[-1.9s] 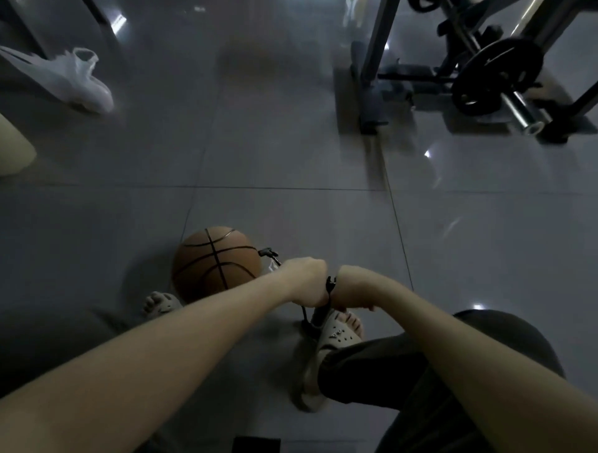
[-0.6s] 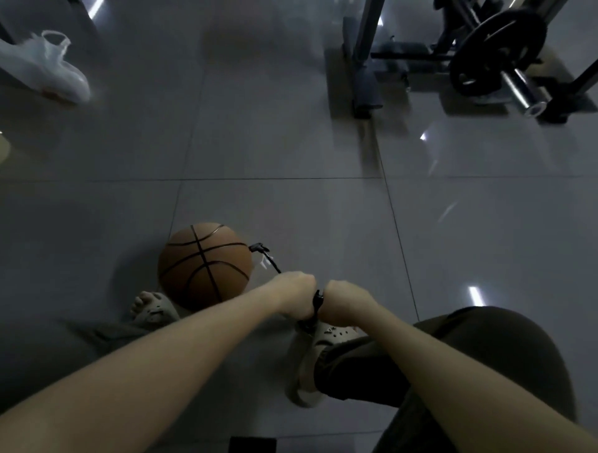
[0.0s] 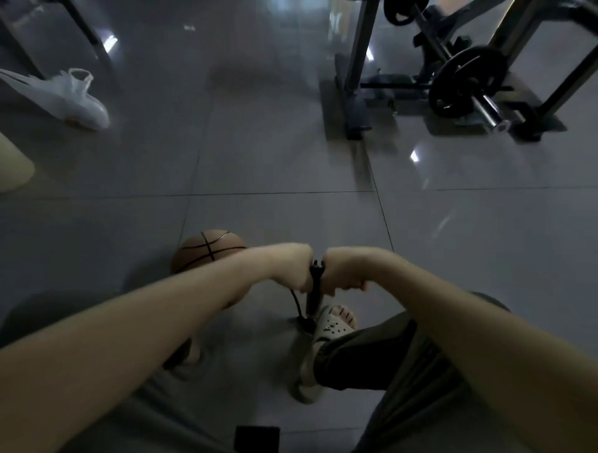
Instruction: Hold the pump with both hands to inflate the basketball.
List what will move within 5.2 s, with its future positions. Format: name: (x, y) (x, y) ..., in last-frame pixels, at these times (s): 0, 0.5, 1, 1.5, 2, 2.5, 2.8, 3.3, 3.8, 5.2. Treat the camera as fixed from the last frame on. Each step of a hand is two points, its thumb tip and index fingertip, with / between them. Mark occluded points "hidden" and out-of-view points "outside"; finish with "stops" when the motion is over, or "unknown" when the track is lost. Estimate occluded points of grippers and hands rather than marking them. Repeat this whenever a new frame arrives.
black floor air pump with hose: (316, 282) (317, 288) (313, 293) (315, 284) (314, 298) (313, 275) (313, 284) (302, 306) (309, 278) (316, 297)
left hand: (306, 287)/(299, 285) (308, 288)/(302, 286) (305, 300)/(296, 298) (309, 286)/(301, 284) (310, 304)/(301, 300) (303, 276)/(299, 275) (305, 285)/(300, 284) (293, 313)/(285, 314) (305, 280)/(296, 278) (308, 302)/(303, 301)
right hand: (324, 295)/(333, 289) (317, 292)/(328, 293) (320, 310)/(330, 304) (320, 292)/(329, 290) (315, 313)/(326, 306) (320, 278)/(327, 277) (317, 293)/(325, 291) (310, 324)/(315, 318) (320, 284)/(324, 282) (315, 303)/(325, 302)

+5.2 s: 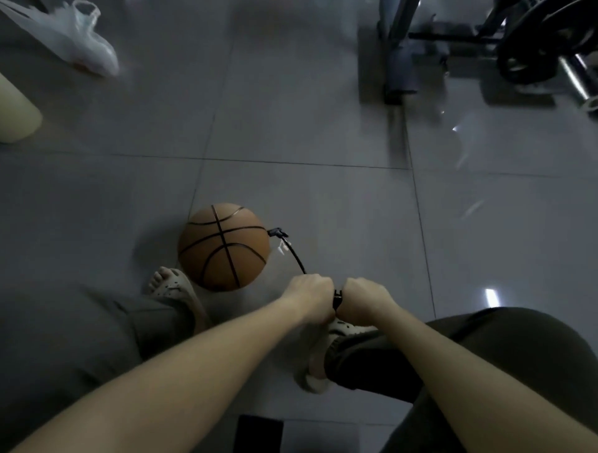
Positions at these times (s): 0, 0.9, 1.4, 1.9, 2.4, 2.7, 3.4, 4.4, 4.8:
black floor air pump with hose: (336, 300) (339, 274) (313, 313) (329, 282) (335, 300) (333, 305) (336, 292) (340, 288) (334, 297)
left hand: (327, 305)/(321, 303) (334, 277)/(324, 273) (305, 321)/(292, 322) (322, 287)/(309, 284) (330, 303)/(322, 300) (324, 314)/(312, 313) (327, 295)/(321, 293) (329, 290)/(323, 289) (330, 304)/(322, 300)
right hand: (335, 306)/(346, 305) (351, 285)/(356, 283) (313, 330)/(325, 321) (339, 294)/(346, 293) (335, 306)/(345, 304) (341, 322)/(349, 318) (339, 303)/(347, 304) (345, 298)/(354, 300) (337, 308)/(347, 304)

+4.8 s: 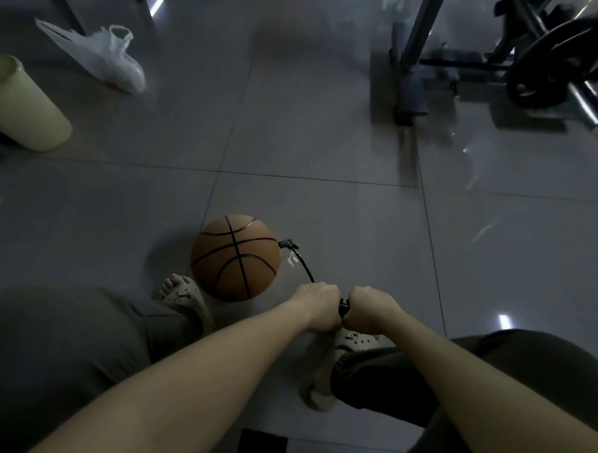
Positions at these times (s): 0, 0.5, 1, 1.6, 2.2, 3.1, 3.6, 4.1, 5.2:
black floor air pump with hose: (343, 308) (356, 285) (347, 298) (354, 296) (344, 307) (349, 291) (340, 307) (357, 288) (340, 319)
left hand: (339, 315)/(330, 310) (347, 288)/(338, 286) (340, 302)/(334, 299) (347, 298)/(334, 294) (336, 311)/(329, 307) (339, 292)/(330, 291) (334, 310)/(327, 308) (345, 291)/(335, 286) (333, 327)/(324, 321)
right hand: (345, 320)/(356, 315) (370, 289)/(377, 289) (349, 308)/(360, 306) (366, 304)/(373, 303) (344, 317)/(355, 315) (353, 302)/(363, 304) (342, 314)/(354, 315) (364, 295)/(373, 295) (343, 332)/(354, 330)

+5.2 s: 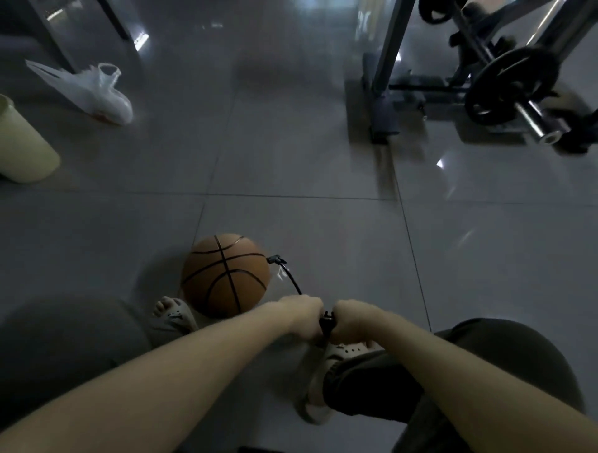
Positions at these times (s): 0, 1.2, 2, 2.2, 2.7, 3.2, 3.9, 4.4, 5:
black floor air pump with hose: (327, 324) (330, 315) (317, 305) (332, 315) (330, 295) (334, 306) (334, 294) (335, 303) (334, 294)
left hand: (321, 333)/(311, 327) (325, 321)/(318, 317) (316, 312)/(304, 301) (322, 315)/(318, 315) (324, 303)/(315, 297) (325, 308)/(319, 304) (328, 298)/(318, 294) (326, 305)/(321, 302) (328, 298)/(318, 293)
right hand: (331, 336)/(340, 333) (331, 321)/(343, 321) (319, 307)/(330, 306) (331, 320)/(341, 320) (339, 304)/(345, 300) (335, 315)/(346, 314) (344, 300)/(349, 298) (336, 312)/(347, 309) (341, 304)/(350, 303)

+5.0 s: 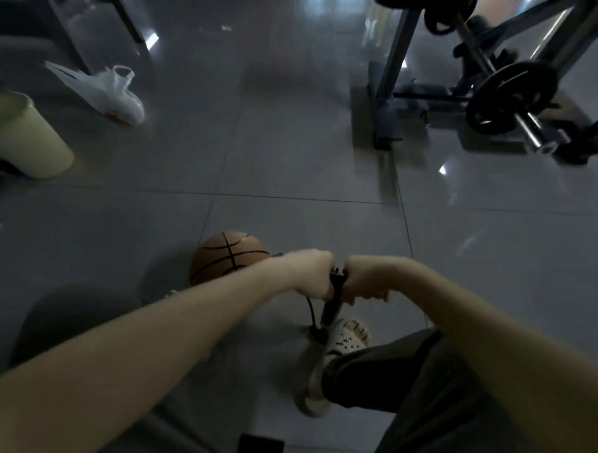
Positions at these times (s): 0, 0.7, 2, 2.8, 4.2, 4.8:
black floor air pump with hose: (335, 290) (330, 321) (328, 319) (332, 307) (337, 317) (325, 327)
left hand: (329, 293)/(320, 288) (324, 312)/(319, 310) (325, 316)/(318, 314) (324, 298)/(320, 294) (328, 312)/(319, 304) (221, 267)/(198, 246)
right hand: (341, 299)/(349, 299) (333, 316)/(341, 315) (328, 320)/(340, 321) (330, 305)/(344, 301) (336, 326)/(346, 323) (231, 261)/(244, 231)

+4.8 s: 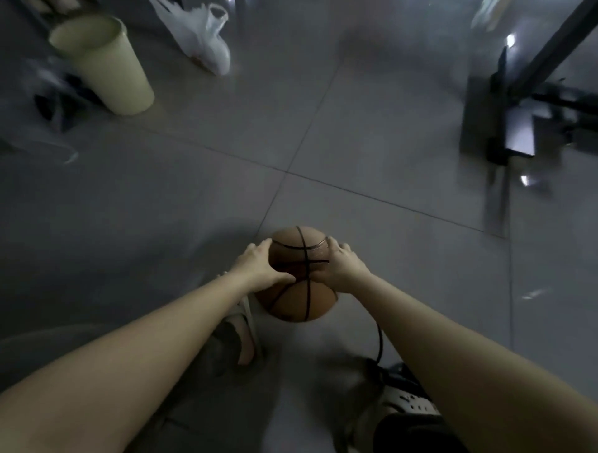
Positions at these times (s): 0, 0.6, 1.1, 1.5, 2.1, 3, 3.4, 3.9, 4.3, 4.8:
black floor air pump with hose: (397, 377) (397, 377) (397, 377) (404, 357) (411, 346) (431, 333) (404, 352) (396, 368) (420, 339) (393, 366)
left hand: (296, 277)/(271, 240) (295, 272)/(270, 235) (292, 269)/(258, 227) (432, 387)/(407, 337) (444, 388)/(433, 384) (477, 385)/(471, 377) (432, 372)/(427, 373) (434, 406)/(428, 402) (466, 381)/(459, 380) (425, 392)/(417, 383)
right hand: (309, 273)/(329, 236) (301, 277)/(323, 235) (317, 285)/(330, 266) (436, 390)/(464, 401) (462, 403)/(478, 403) (511, 406)/(524, 406) (445, 384)/(464, 390) (441, 419)/(456, 423) (487, 404)/(499, 409) (430, 396)/(439, 402)

